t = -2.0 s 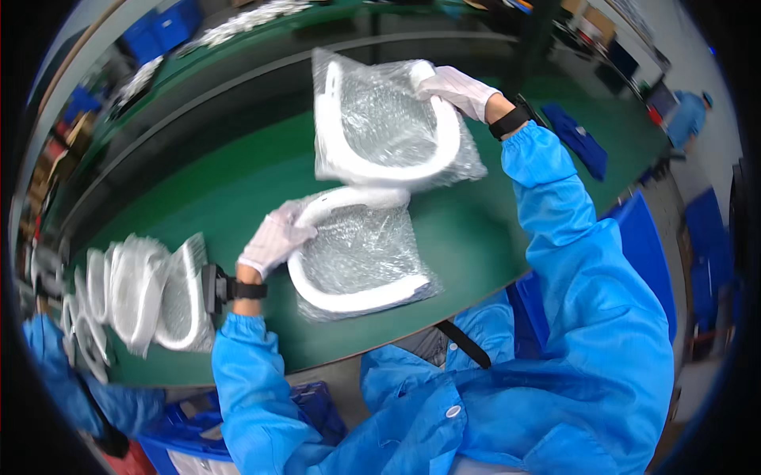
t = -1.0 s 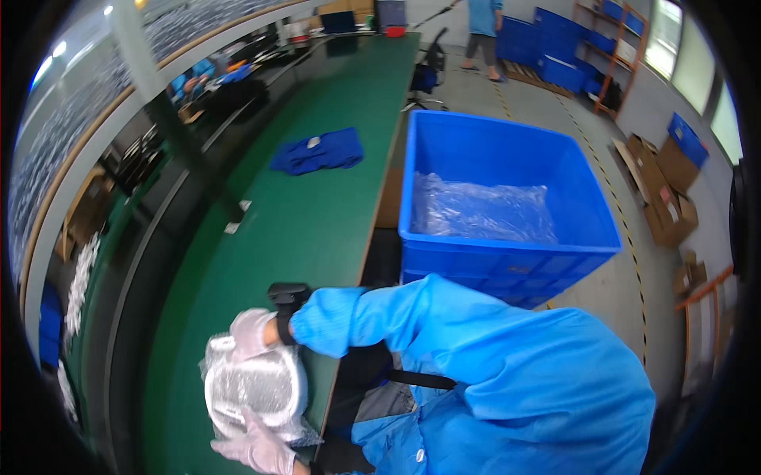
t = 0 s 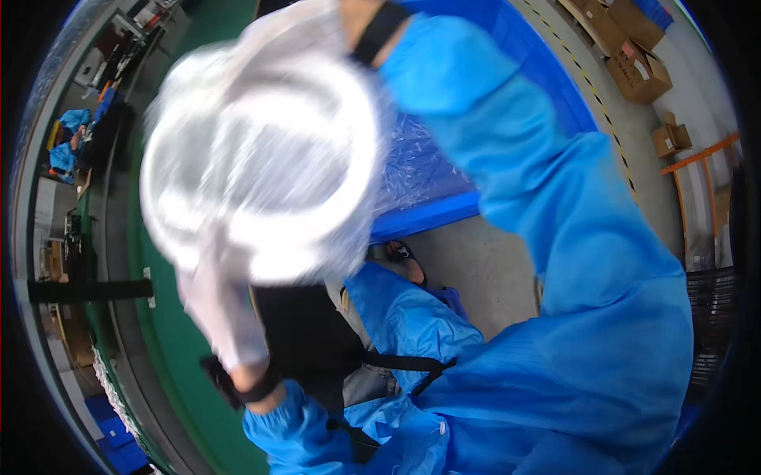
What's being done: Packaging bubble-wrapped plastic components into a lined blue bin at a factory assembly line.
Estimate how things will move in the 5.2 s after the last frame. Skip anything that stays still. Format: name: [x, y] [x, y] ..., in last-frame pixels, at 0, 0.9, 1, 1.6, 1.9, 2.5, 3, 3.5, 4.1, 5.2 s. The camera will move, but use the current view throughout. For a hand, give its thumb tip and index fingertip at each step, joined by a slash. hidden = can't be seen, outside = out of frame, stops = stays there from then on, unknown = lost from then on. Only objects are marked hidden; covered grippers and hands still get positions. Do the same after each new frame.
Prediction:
bubble-wrapped white U-shaped part: [283, 160] [376, 202] [376, 203] [360, 204] hidden hidden hidden hidden hidden [387, 170]
bubble-wrapped white U-shaped part: [250, 184] [371, 219] [371, 221] [361, 219] hidden hidden hidden hidden hidden [385, 178]
bubble-wrapped white U-shaped part: outside outside outside outside outside outside outside [215, 386] [243, 393] [242, 394]
bubble-wrapped white U-shaped part: outside outside outside outside outside outside outside [265, 450] [262, 372] [226, 388]
left hand: [225, 266]/[207, 226] [367, 237]/[365, 239] [370, 237]/[368, 239] [273, 411]/[267, 399] outside outside outside outside [208, 383]/[204, 370] [219, 416]/[227, 407]
right hand: [231, 111]/[229, 117] [373, 193]/[375, 189] [361, 198]/[362, 190] [345, 221]/[329, 189] [355, 169]/[348, 163] outside outside [198, 359]/[204, 335] [229, 358]/[219, 334] [210, 383]/[216, 366]

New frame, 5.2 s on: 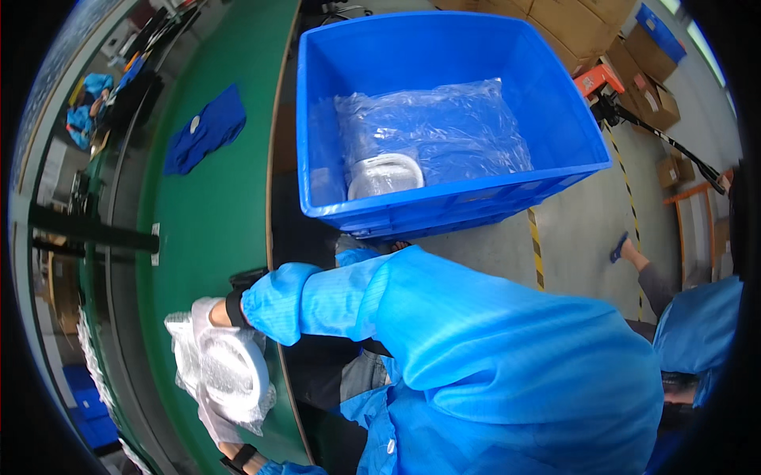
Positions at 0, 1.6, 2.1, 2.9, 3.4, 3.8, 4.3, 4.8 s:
bubble-wrapped white U-shaped part: [231, 370] [387, 110] [382, 115] hidden hidden hidden hidden [372, 125]
bubble-wrapped white U-shaped part: [214, 368] [383, 113] [387, 125] hidden hidden hidden hidden hidden
bubble-wrapped white U-shaped part: outside outside outside outside outside [218, 472] [190, 402] [239, 356]
bubble-wrapped white U-shaped part: outside outside outside outside outside outside outside [242, 392]
left hand: [203, 391]/[213, 385] [399, 132]/[406, 149] [286, 305]/[295, 289] outside outside outside outside [265, 430]/[245, 420]
right hand: [200, 353]/[208, 339] [374, 113]/[369, 97] [367, 81]/[366, 77] [233, 472]/[229, 454] outside/[219, 474] [215, 468]/[211, 461] [182, 393]/[183, 392] [231, 324]/[226, 328]

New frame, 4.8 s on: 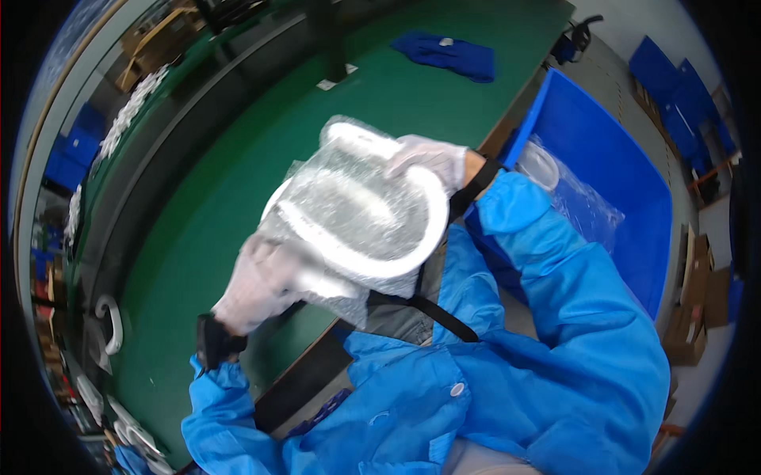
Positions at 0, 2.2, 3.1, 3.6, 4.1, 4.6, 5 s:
bubble-wrapped white U-shaped part: [363, 208] [384, 191] [615, 219] [572, 241] [588, 230] [573, 216] hidden
bubble-wrapped white U-shaped part: [323, 237] [330, 199] [590, 229] [558, 250] [570, 245] hidden hidden
left hand: [300, 288]/[298, 262] [294, 196]/[284, 190] [564, 245]/[558, 253] [538, 270]/[531, 281] [562, 210]/[571, 206] [442, 246]/[415, 236] [291, 339]/[286, 320]
right hand: [399, 179]/[386, 178] [378, 179]/[357, 168] [592, 231]/[584, 225] [558, 257]/[556, 257] [543, 250]/[551, 226] [543, 238]/[546, 220] [532, 118]/[542, 119]

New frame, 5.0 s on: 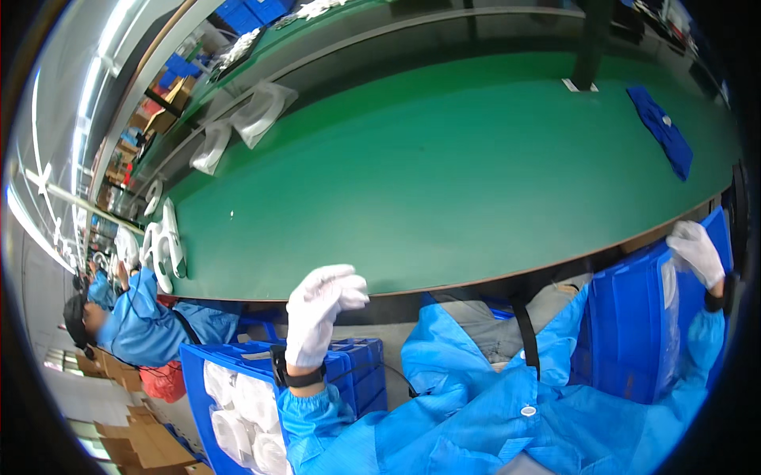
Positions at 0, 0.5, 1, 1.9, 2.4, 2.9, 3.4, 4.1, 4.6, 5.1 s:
bubble-wrapped white U-shaped part: [262, 113] [262, 113] [262, 113] [361, 81] [387, 203] [410, 200] [456, 213] [435, 195] [413, 194] [699, 303]
bubble-wrapped white U-shaped part: [210, 146] [210, 146] [218, 159] [275, 144] [381, 204] [400, 202] [400, 202] [396, 198] [399, 193] [634, 204]
left hand: [338, 289]/[347, 271] [247, 188]/[243, 187] [189, 184]/[197, 188] [261, 164]/[263, 159] [376, 165]/[394, 148] [368, 178]/[361, 135] [302, 212]/[327, 201] [351, 212]/[333, 213] [381, 172]/[374, 192] [628, 174]/[616, 157]
right hand: [671, 246]/[678, 254] [339, 170]/[349, 162] [295, 103]/[285, 96] [429, 73]/[426, 67] [474, 201]/[480, 178] [458, 183]/[477, 179] [455, 158]/[476, 164] [433, 160]/[463, 159] [445, 169]/[454, 170] [681, 243]/[676, 213]

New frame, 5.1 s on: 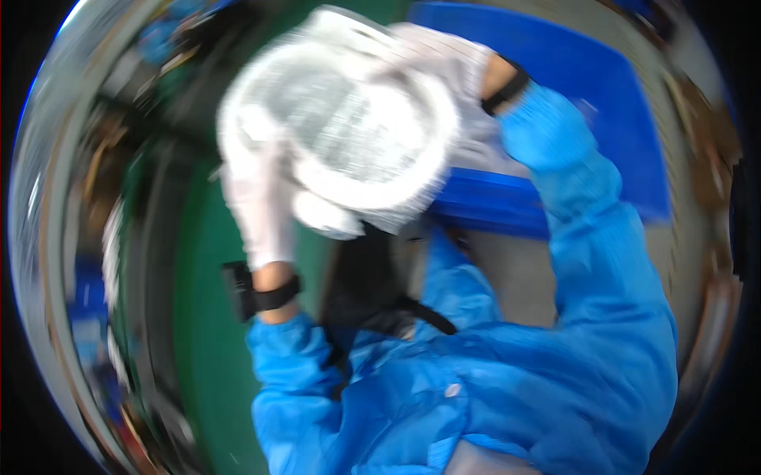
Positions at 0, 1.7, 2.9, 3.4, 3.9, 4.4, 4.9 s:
bubble-wrapped white U-shaped part: [363, 125] [546, 111] hidden hidden hidden hidden hidden
bubble-wrapped white U-shaped part: [309, 140] [534, 126] hidden hidden hidden hidden hidden
left hand: [275, 140]/[273, 135] [521, 116]/[517, 127] unknown
right hand: [380, 86]/[359, 77] [520, 110]/[531, 94] unknown

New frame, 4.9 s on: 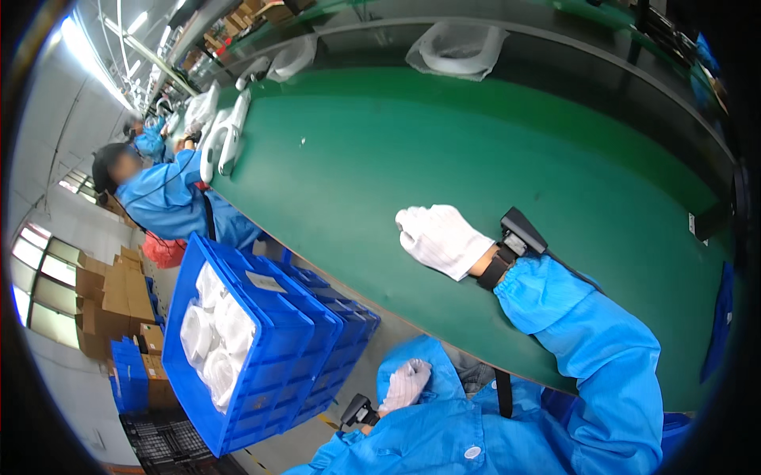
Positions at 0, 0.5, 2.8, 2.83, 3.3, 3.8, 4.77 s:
bubble-wrapped white U-shaped part: [458, 50] [458, 50] [626, 280] [625, 291] [582, 457] hidden outside
bubble-wrapped white U-shaped part: [291, 59] [291, 59] [496, 136] [511, 157] [653, 288] [673, 256] hidden
left hand: [427, 374]/[425, 376] [408, 250]/[412, 245] [437, 118]/[446, 105] [448, 134]/[461, 119] [621, 236]/[619, 223] [638, 235]/[638, 217] unknown
right hand: [408, 237]/[412, 232] [427, 209]/[430, 208] [635, 325]/[643, 305] [634, 337]/[642, 315] outside unknown

